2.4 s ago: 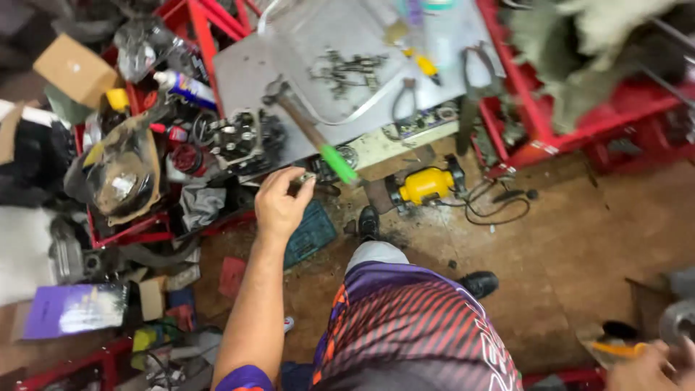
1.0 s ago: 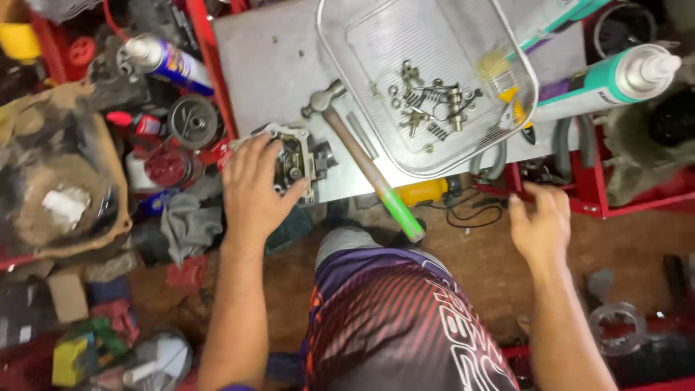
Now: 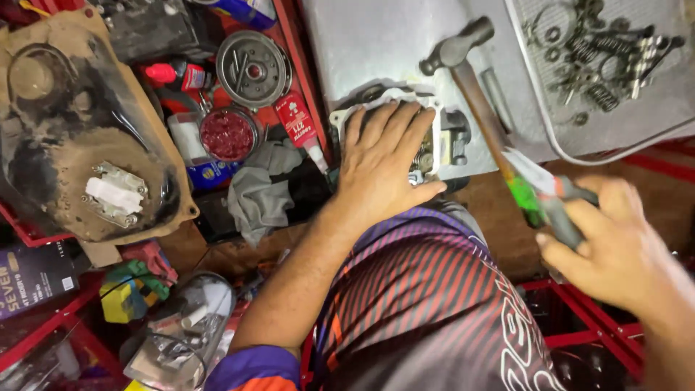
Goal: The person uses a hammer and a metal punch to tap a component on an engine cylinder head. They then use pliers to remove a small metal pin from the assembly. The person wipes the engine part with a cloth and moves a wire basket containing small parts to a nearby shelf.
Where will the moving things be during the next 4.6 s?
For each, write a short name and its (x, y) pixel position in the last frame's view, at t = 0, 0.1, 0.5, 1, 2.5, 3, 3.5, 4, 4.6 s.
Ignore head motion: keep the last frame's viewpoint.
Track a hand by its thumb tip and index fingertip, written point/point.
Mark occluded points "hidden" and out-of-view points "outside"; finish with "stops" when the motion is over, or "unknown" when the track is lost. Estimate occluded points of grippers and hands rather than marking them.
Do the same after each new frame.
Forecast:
grey-handled long-nose pliers: (552, 190) (515, 175) (469, 152) (466, 148) (465, 150) (463, 150) (461, 148) (586, 74) (538, 125)
engine cylinder head: (400, 136) (398, 137) (388, 133) (387, 132) (386, 139) (384, 137) (385, 137) (397, 140) (397, 138)
left hand: (440, 188)/(431, 112) (440, 188)/(430, 113) (434, 188)/(429, 113) (428, 178)/(426, 112) stops
right hand: (549, 245)/(557, 211) (524, 231)/(542, 191) (492, 209)/(495, 157) (493, 199)/(493, 150) (501, 207)/(477, 149) (496, 205)/(473, 152) (492, 198)/(494, 166) (611, 166)/(626, 97) (548, 204)/(561, 130)

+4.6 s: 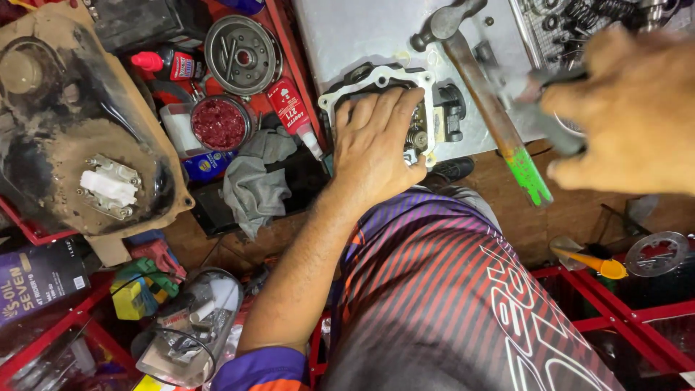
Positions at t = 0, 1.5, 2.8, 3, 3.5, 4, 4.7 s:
grey-handled long-nose pliers: (534, 96) (441, 126) outside (659, 65) (656, 64) (689, 16) outside
wire mesh basket of small parts: (603, 22) (603, 22) (603, 22) (603, 22) (603, 22) (603, 22) outside
right hand: (548, 177)/(560, 101) (464, 183)/(461, 139) outside (642, 132)/(650, 72) (619, 139)/(667, 81) (655, 72)/outside (499, 19)/outside

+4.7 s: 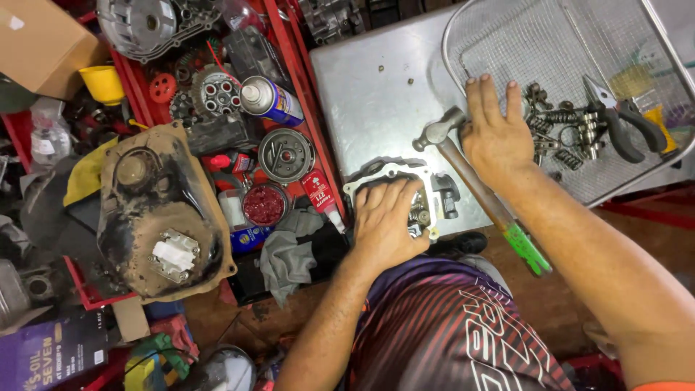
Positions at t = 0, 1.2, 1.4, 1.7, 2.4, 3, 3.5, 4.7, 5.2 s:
ball-peen hammer with green grip: (476, 187) (476, 187) (476, 187) (476, 187) (476, 187) (480, 190) (480, 191) (463, 174) (463, 174)
tubular metal punch: (480, 164) (480, 164) (480, 164) (480, 164) (480, 164) (480, 164) (480, 164) (443, 213) (452, 207)
engine cylinder head: (400, 201) (396, 198) (394, 199) (397, 200) (405, 201) (415, 208) (407, 212) (394, 210) (401, 206)
tiny metal valve keeper: (381, 68) (374, 60) (382, 74) (495, 59) (483, 65) stops
tiny metal valve keeper: (410, 81) (390, 76) (387, 75) (500, 61) (514, 49) (514, 49) (514, 49) (514, 49) hidden
left hand: (424, 235)/(419, 182) (423, 232)/(419, 181) (422, 232)/(418, 181) (426, 238)/(422, 186) (429, 237)/(422, 186) (430, 231)/(422, 182) (430, 231)/(418, 181) (433, 231)/(420, 191) (446, 218)/(443, 204)
right hand: (474, 131)/(473, 113) (396, 76)/(391, 78) (387, 80)/(385, 74) (483, 66)/(480, 57) (568, 199)/(564, 186) (525, 259)/(524, 234) (519, 263)/(519, 237) (451, 222)/(458, 199) (450, 220)/(461, 198)

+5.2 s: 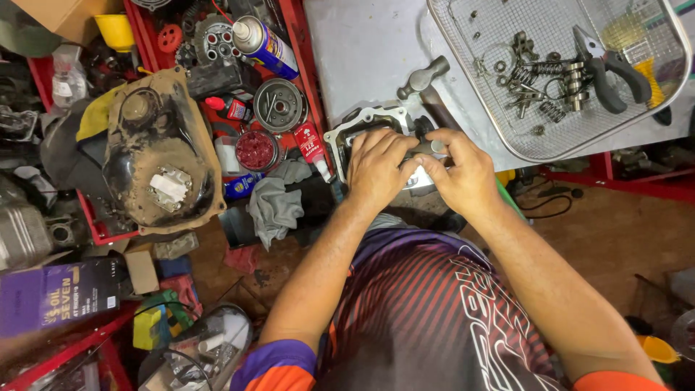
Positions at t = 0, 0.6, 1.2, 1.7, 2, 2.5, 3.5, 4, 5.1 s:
ball-peen hammer with green grip: (445, 117) (455, 135) (499, 186) (526, 178) (546, 174) (525, 188) (509, 167) (449, 117) (450, 116)
left hand: (420, 158)/(417, 143) (423, 157)/(418, 143) (421, 161)/(415, 149) (417, 168)/(415, 154) (416, 167)/(413, 155) (417, 163)/(409, 156) (417, 167)/(410, 156) (413, 162)/(409, 151) (403, 163)/(403, 142)
right hand: (422, 157)/(433, 134) (465, 170)/(471, 129) (519, 220)/(522, 175) (534, 217)/(539, 173) (547, 203)/(561, 155) (529, 223)/(541, 177) (508, 195)/(520, 149) (453, 146)/(454, 113) (446, 138)/(448, 131)

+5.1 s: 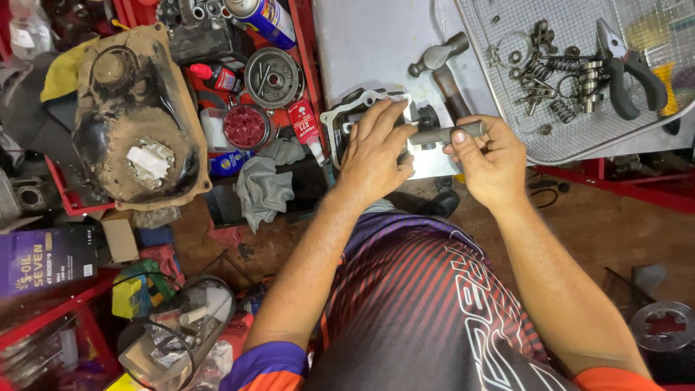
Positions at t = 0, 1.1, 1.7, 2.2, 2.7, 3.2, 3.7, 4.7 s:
ball-peen hammer with green grip: (456, 103) (456, 103) (456, 103) (464, 121) (503, 191) (514, 192) (524, 175) (582, 167)
tubular metal punch: (445, 134) (428, 145) (431, 142) stops
engine cylinder head: (375, 130) (377, 128) (377, 123) (377, 124) (377, 121) (374, 125) (378, 116) (373, 122)
right hand: (457, 132)/(459, 124) (430, 150)/(436, 136) (441, 153)/(449, 128) (467, 154)/(483, 108) (552, 228)/(549, 202) (515, 223)/(530, 180) (538, 223)/(553, 183) (569, 223)/(592, 180)

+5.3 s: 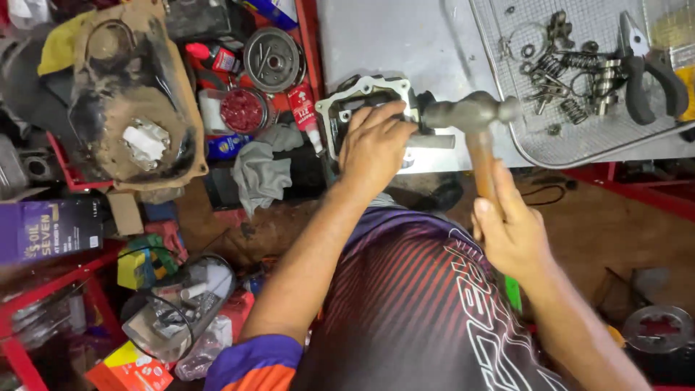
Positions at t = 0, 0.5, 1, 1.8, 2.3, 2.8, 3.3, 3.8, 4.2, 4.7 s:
ball-peen hammer with green grip: (485, 179) (456, 99) (451, 90) (456, 111) stops
tubular metal punch: (431, 141) (424, 132) (426, 132) (445, 126) (494, 160) (505, 156) (519, 166) (557, 181) (636, 304) outside
left hand: (408, 135)/(412, 128) (408, 132)/(411, 124) (409, 130)/(412, 124) (407, 152)/(412, 102) (404, 148)/(411, 99) (396, 144)/(410, 94) (396, 143)/(414, 102) (409, 139)/(419, 105) (484, 171)/(499, 150) (665, 317)/(670, 348)
right hand: (487, 203)/(502, 158) (460, 140)/(463, 105) (469, 122)/(461, 98) (477, 110)/(464, 117) (504, 126)/(487, 134) (509, 126)/(495, 133) (524, 134)/(508, 142) (575, 166)/(553, 164) (651, 293)/(646, 288) outside

